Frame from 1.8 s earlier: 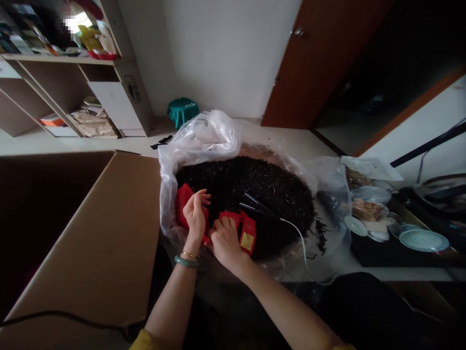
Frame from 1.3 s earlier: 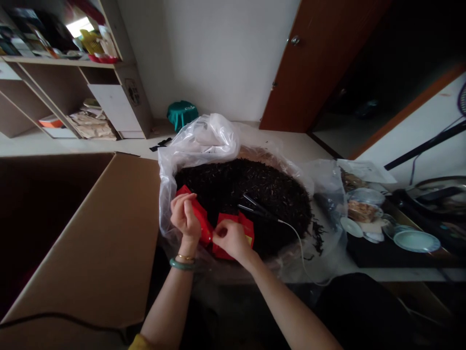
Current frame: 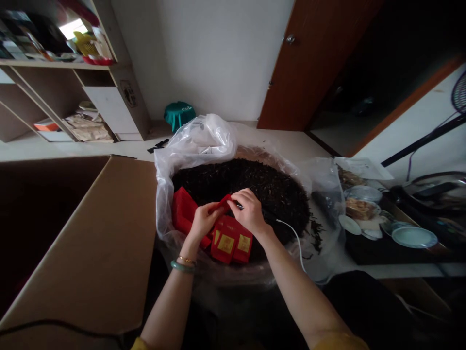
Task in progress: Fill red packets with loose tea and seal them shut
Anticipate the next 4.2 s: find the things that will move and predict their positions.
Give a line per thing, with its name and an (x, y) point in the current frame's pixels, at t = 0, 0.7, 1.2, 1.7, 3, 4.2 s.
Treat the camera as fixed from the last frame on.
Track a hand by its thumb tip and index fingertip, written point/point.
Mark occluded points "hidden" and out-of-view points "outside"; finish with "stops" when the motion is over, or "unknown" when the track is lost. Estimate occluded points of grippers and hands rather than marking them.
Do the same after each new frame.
red packet with gold label: (221, 204) (229, 210) (226, 209) (223, 208) (209, 200) (214, 204)
left hand: (224, 207)/(223, 208) (217, 200)/(224, 199) (213, 198)/(218, 196) (222, 212)/(229, 199) (214, 204)/(207, 193) (218, 209)/(213, 195)
right hand: (230, 200)/(229, 204) (230, 208)/(225, 212) (234, 206)/(222, 209) (223, 201)/(217, 209) (221, 218)/(216, 208) (220, 199)/(215, 197)

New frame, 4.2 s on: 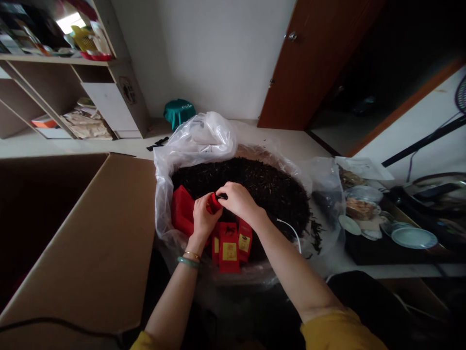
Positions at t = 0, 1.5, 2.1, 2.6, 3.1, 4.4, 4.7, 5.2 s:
left hand: (218, 208)/(213, 194) (211, 204)/(202, 189) (216, 207)/(211, 191) (217, 206)/(212, 193) (218, 209)/(212, 191) (223, 211)/(212, 192) (223, 213)/(217, 197) (224, 213)/(218, 198)

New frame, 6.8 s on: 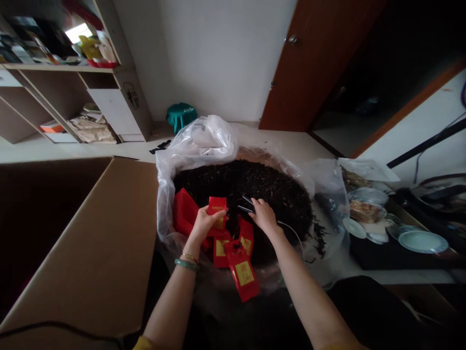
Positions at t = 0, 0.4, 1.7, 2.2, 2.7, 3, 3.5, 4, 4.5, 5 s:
red packet with gold label: (218, 212) (218, 213) (220, 219) (221, 220) (218, 226) (220, 223) (220, 223) (218, 220) (219, 224) (213, 222)
black handheld heat sealer with white cord: (253, 207) (251, 209) (234, 205) (232, 205) (231, 207) (233, 202) (235, 203) (254, 200) (258, 212) (258, 212)
left hand: (227, 210)/(224, 208) (227, 210)/(224, 208) (232, 217)/(228, 215) (230, 214)/(227, 210) (220, 206)/(219, 201) (228, 211)/(225, 204) (228, 212)/(225, 209) (219, 205)/(218, 204) (217, 204)/(218, 210) (212, 202)/(214, 205)
right hand: (252, 212)/(251, 199) (251, 218)/(249, 201) (230, 212)/(228, 202) (229, 211)/(226, 202) (226, 213)/(223, 205) (230, 211)/(228, 199) (230, 210)/(228, 201) (249, 205)/(252, 197) (222, 205)/(224, 209) (234, 262)/(243, 235)

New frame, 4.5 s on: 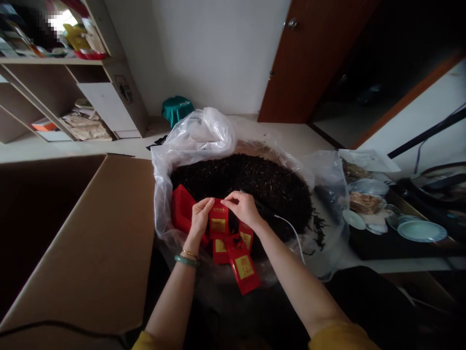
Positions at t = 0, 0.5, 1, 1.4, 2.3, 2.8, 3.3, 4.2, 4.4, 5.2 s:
red packet with gold label: (218, 220) (212, 217) (212, 242) (214, 234) (216, 235) (205, 231) (198, 230) (205, 247) (196, 246) (182, 232)
red packet with gold label: (243, 265) (244, 272) (255, 240) (249, 238) (229, 219) (228, 234) (219, 232) (213, 243) (212, 247) (204, 230)
red packet with gold label: (246, 237) (246, 237) (246, 237) (246, 237) (246, 237) (246, 237) (240, 234) (223, 224) (220, 226) (212, 215)
left hand: (215, 200)/(216, 205) (210, 198)/(212, 201) (220, 218)/(219, 224) (219, 209)/(218, 214) (227, 207)/(220, 207) (220, 206)/(216, 205) (212, 203)/(209, 202) (220, 214)/(216, 212) (214, 213)/(210, 212) (192, 197)/(188, 197)
right hand: (220, 200)/(222, 204) (234, 256)/(242, 230) (245, 222)/(246, 219) (236, 216)/(235, 216) (235, 195)/(225, 194) (240, 203)/(239, 199) unknown

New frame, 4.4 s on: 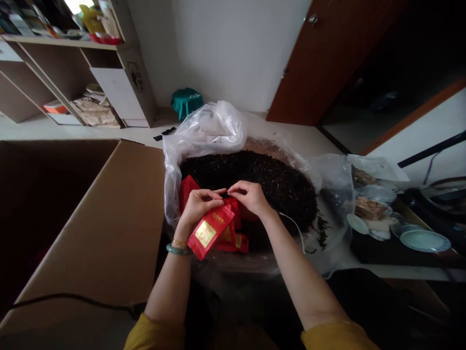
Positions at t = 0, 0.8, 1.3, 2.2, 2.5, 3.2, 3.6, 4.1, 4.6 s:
red packet with gold label: (207, 231) (194, 218) (198, 215) (199, 217) (205, 223) outside hidden hidden hidden
red packet with gold label: (225, 231) (216, 216) (218, 213) (220, 215) (225, 221) (10, 229) hidden hidden hidden
red packet with gold label: (234, 213) (230, 202) (228, 201) (229, 202) (233, 212) hidden hidden hidden hidden
red packet with gold label: (239, 242) hidden hidden (237, 236) (231, 235) hidden hidden hidden hidden
red packet with gold label: hidden hidden hidden (259, 245) (258, 251) (71, 211) hidden hidden hidden
left hand: (226, 202)/(221, 201) (205, 186)/(200, 186) (204, 185)/(200, 185) (206, 187)/(202, 186) (215, 191)/(212, 191) outside outside (210, 218)/(208, 199) (208, 228)/(197, 207)

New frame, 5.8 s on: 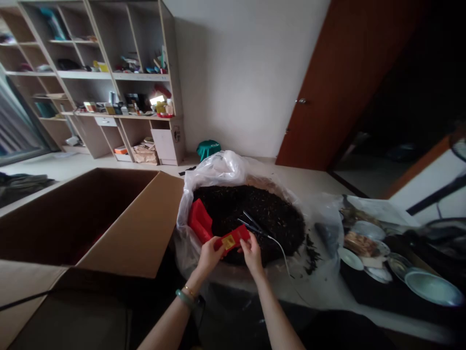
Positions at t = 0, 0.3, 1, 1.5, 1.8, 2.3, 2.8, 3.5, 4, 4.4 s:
red packet with gold label: (232, 240) (233, 237) (232, 240) (234, 239) (238, 235) (237, 233) (232, 234) (227, 227) stops
left hand: (224, 243)/(225, 240) (229, 240)/(229, 241) (228, 240)/(229, 243) (228, 237)/(229, 237) (232, 241)/(238, 225) (232, 242)/(238, 228) (230, 240)/(234, 230) (227, 233)/(226, 222) stops
right hand: (240, 238)/(244, 227) (245, 235)/(247, 224) (240, 236)/(240, 238) (238, 237)/(238, 236) (239, 234)/(237, 231) (240, 228)/(232, 229) (240, 223)/(230, 230) (231, 234)/(230, 220) (242, 223)/(242, 214) (235, 225)/(229, 215)

